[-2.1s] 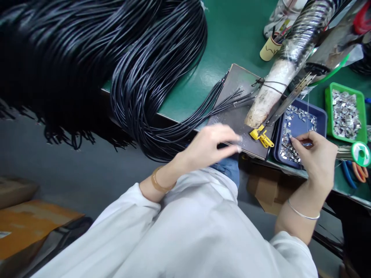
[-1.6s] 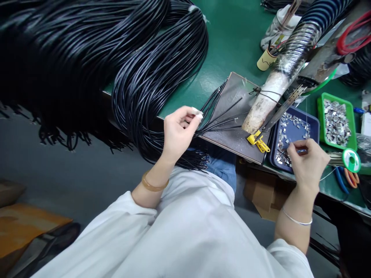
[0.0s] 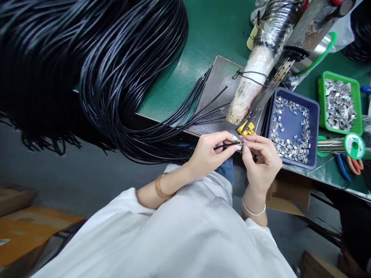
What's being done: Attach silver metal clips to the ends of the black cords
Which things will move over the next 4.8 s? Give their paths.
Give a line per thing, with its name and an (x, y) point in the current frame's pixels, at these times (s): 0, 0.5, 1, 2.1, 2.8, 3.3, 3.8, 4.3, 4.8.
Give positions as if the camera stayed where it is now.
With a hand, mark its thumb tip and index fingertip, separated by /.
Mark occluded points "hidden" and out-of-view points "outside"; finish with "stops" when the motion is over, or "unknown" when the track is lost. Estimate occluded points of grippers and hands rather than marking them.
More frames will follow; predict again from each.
black cord: (223, 145) (223, 147) (223, 148) (222, 140) (224, 136) (224, 135) (224, 136) stops
silver metal clip: (242, 142) (242, 147) (240, 150) (241, 143) (241, 136) stops
left hand: (239, 147)/(238, 147) (243, 153)/(230, 164) (242, 155)/(232, 161) (241, 146)/(236, 147) (238, 138)/(241, 141) (239, 136)/(243, 139) (238, 139)/(243, 140) (239, 136)/(241, 140) (237, 139)/(236, 142)
right hand: (243, 147)/(242, 145) (244, 147)/(244, 145) (241, 151)/(241, 148) (250, 154)/(253, 153) (243, 146)/(246, 149) (243, 144)/(247, 147) (243, 144)/(245, 146) (242, 143)/(244, 143) (241, 145)/(244, 147)

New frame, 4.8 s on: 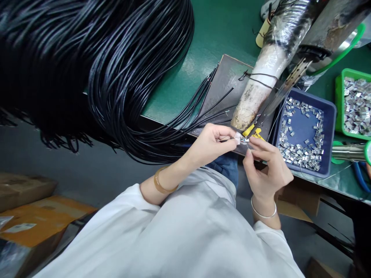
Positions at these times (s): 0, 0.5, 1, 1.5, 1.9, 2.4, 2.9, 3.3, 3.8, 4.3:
black cord: (225, 140) (229, 153) (229, 154) (226, 146) (227, 143) (225, 144) (217, 124) (219, 93) stops
silver metal clip: (244, 141) (242, 152) (245, 152) (247, 143) (248, 140) (245, 144) (227, 113) (228, 81) stops
left hand: (243, 145)/(241, 148) (241, 156)/(244, 159) (242, 158)/(248, 154) (243, 145)/(244, 148) (246, 142)/(244, 146) (243, 146)/(241, 150) (218, 135)/(220, 127) (205, 104)/(207, 105) (208, 114)/(211, 112) (211, 114)/(212, 116)
right hand: (247, 151)/(249, 154) (244, 154)/(246, 150) (248, 156)/(250, 154) (249, 151)/(251, 153) (249, 147)/(251, 148) (249, 153)/(252, 156) (305, 169)/(313, 174) (303, 141)/(307, 143) (289, 136)/(292, 138) (293, 138)/(295, 142)

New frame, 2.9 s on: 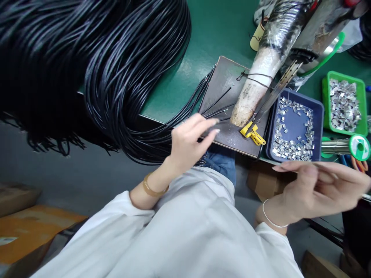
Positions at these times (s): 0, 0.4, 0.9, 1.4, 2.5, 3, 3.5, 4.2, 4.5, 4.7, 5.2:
black cord: (216, 122) (217, 92) stops
black cord: hidden hidden hidden (213, 112) (227, 145) (228, 148) (226, 146) stops
silver metal clip: (225, 111) (226, 80) stops
silver metal clip: hidden hidden hidden (284, 134) (253, 142) (246, 150) (245, 146) (243, 147) (244, 150) (243, 147) (244, 145)
left hand: (218, 132)/(219, 124) (204, 103)/(206, 104) (207, 113)/(209, 111) (210, 113)/(210, 115) (245, 150)/(236, 149) (246, 153)/(243, 155) (245, 150)/(244, 150) (247, 152)/(237, 154) (246, 151)/(241, 153) (244, 150)/(241, 150) (241, 148)/(240, 150)
right hand: (299, 161)/(306, 164) (296, 137)/(300, 139) (283, 133)/(285, 134) (286, 134)/(288, 138) (257, 150)/(258, 150) (248, 149)/(248, 150) (258, 152)/(260, 152) (245, 151)/(243, 148) (264, 149)/(265, 151) (257, 151)/(261, 154) (250, 153)/(253, 153)

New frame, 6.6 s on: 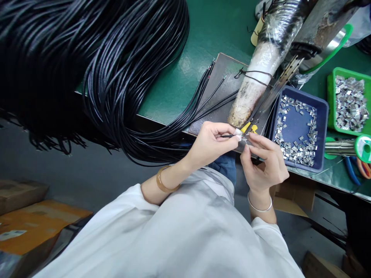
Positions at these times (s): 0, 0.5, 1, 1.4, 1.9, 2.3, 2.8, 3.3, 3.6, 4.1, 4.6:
black cord: (225, 137) (224, 137) (224, 138) (225, 135) (222, 137) (221, 147) (219, 148) (222, 142) (224, 141) (222, 142) (226, 148)
silver metal clip: (245, 138) (243, 138) (242, 139) (243, 137) (242, 138) (241, 147) (242, 150) (242, 139) (243, 138) (241, 139) (241, 143)
left hand: (242, 140)/(241, 141) (240, 143)/(243, 142) (239, 142)/(243, 143) (241, 139)/(242, 141) (238, 143)/(240, 143) (238, 152)/(236, 153) (237, 152)/(238, 154) (238, 142)/(238, 146) (239, 141)/(239, 144) (239, 140)/(237, 145) (237, 149)/(245, 145)

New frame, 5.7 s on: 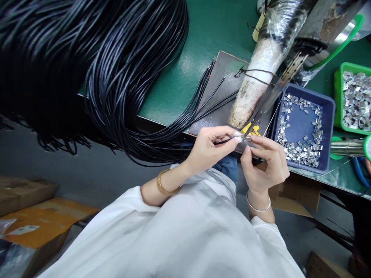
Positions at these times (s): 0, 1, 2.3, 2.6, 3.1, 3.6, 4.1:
black cord: hidden (210, 111) (222, 145) (225, 148) (225, 153) (224, 143) (225, 140)
silver metal clip: hidden hidden (255, 143) (245, 148) (244, 156) (244, 145) (244, 139)
left hand: (241, 141)/(242, 140) (200, 121)/(205, 117) (242, 148)/(236, 146) (249, 156)/(241, 157) (245, 162)/(244, 158) (242, 149)/(241, 148) (242, 142)/(243, 144)

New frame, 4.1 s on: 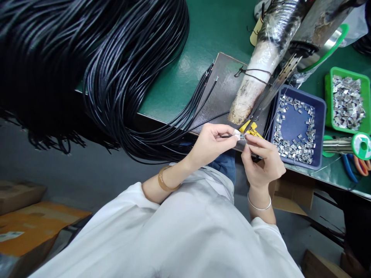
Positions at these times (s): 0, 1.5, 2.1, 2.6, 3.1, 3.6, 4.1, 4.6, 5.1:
black cord: (225, 137) (224, 138) (223, 137) (223, 140) (227, 149) (224, 140) (224, 139) (223, 137) (222, 135)
silver metal clip: (243, 136) (243, 137) (242, 135) (242, 139) (243, 144) (245, 137) (244, 137) (243, 135) (244, 133)
left hand: (241, 139)/(242, 140) (241, 139)/(242, 141) (242, 138)/(242, 140) (237, 144)/(239, 149) (237, 148)/(245, 146) (241, 140)/(240, 143) (242, 140)/(241, 140) (240, 139)/(241, 141) (239, 137)/(241, 139)
right hand: (244, 145)/(246, 148) (244, 144)/(246, 145) (243, 144)/(245, 144) (259, 152)/(260, 151) (247, 147)/(247, 149) (246, 144)/(249, 146) (244, 144)/(249, 147) stops

